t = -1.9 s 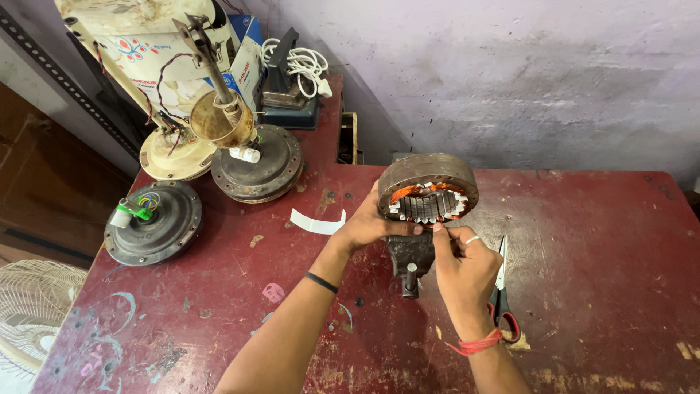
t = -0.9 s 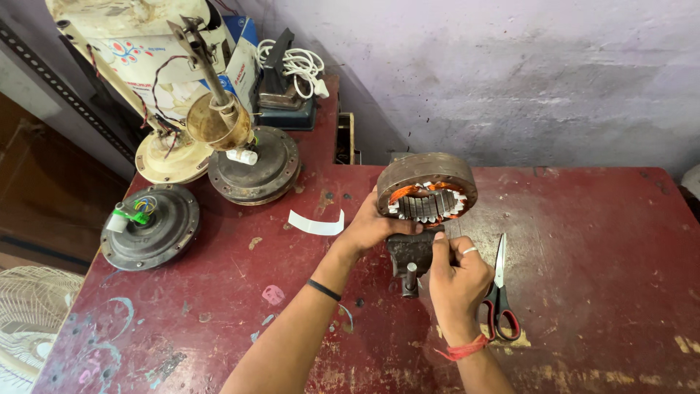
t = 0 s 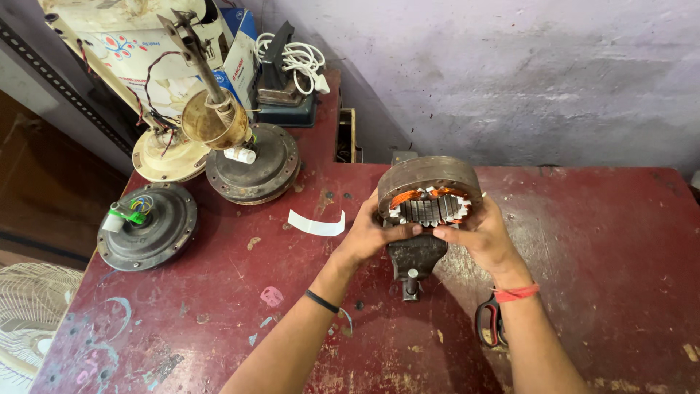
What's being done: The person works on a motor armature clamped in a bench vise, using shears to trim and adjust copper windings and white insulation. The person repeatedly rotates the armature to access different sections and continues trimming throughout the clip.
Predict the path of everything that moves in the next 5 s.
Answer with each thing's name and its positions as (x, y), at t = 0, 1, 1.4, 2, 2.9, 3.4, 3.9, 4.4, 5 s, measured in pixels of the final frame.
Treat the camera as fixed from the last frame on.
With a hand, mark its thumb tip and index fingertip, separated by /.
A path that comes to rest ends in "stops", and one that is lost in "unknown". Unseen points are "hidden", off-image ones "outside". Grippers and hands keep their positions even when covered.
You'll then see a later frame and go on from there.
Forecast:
thin copper wire strand: hidden hidden hidden (447, 236) (444, 229) (446, 297) hidden hidden (444, 237)
left hand: (419, 233)/(413, 184) (415, 234)/(412, 186) (416, 233)/(417, 196) (419, 233)/(420, 200) (420, 232)/(421, 199) (421, 232)/(421, 203) (420, 233)/(419, 199) (416, 233)/(415, 196) (416, 234)/(420, 201)
right hand: (439, 233)/(441, 189) (435, 234)/(437, 194) (434, 232)/(453, 190) (459, 254)/(456, 250) (448, 238)/(451, 226) (448, 380)/(449, 382) (446, 238)/(473, 174) (439, 232)/(448, 184) (441, 245)/(448, 235)

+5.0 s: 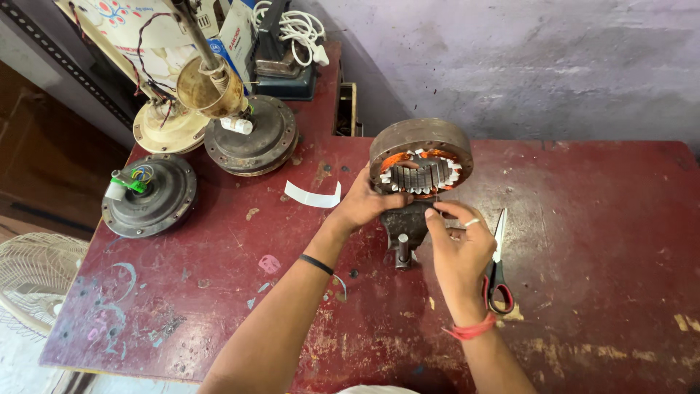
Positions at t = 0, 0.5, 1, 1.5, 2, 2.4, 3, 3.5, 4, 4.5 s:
thin copper wire strand: (436, 205) (436, 240) (431, 279) (430, 285) (436, 204) (434, 168) (437, 175) (433, 182) (434, 196) (432, 202)
left hand: (408, 202)/(413, 169) (413, 201)/(414, 172) (387, 201)/(366, 165) (435, 258)/(443, 240) (427, 239)/(421, 231) (409, 213)/(399, 207) (352, 136)/(397, 151) (362, 143)/(396, 158) (393, 204)/(402, 168) (412, 210)/(412, 156)
right hand: (433, 212)/(440, 202) (441, 309)/(434, 310) (435, 376)/(432, 376) (431, 370)/(429, 374) (473, 254)/(474, 244) (447, 188)/(454, 195) (444, 182)/(447, 197) (434, 186)/(442, 183) (434, 199)/(441, 195) (430, 203)/(437, 198)

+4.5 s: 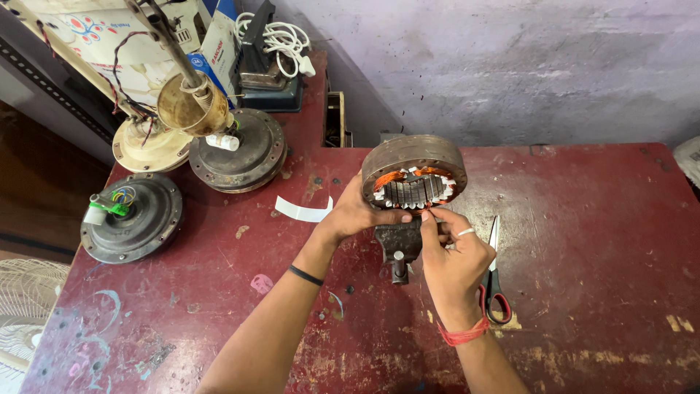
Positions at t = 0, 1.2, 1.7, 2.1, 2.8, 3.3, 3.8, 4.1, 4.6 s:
thin copper wire strand: (427, 209) (433, 224) (398, 301) stops
right hand: (427, 215)/(433, 209) (431, 246)/(434, 242) (432, 217)/(479, 166) (419, 210)/(419, 170) (426, 217)/(415, 174) (427, 218)/(420, 174) (424, 218)/(423, 184) (421, 213)/(420, 177) (428, 211)/(428, 191)

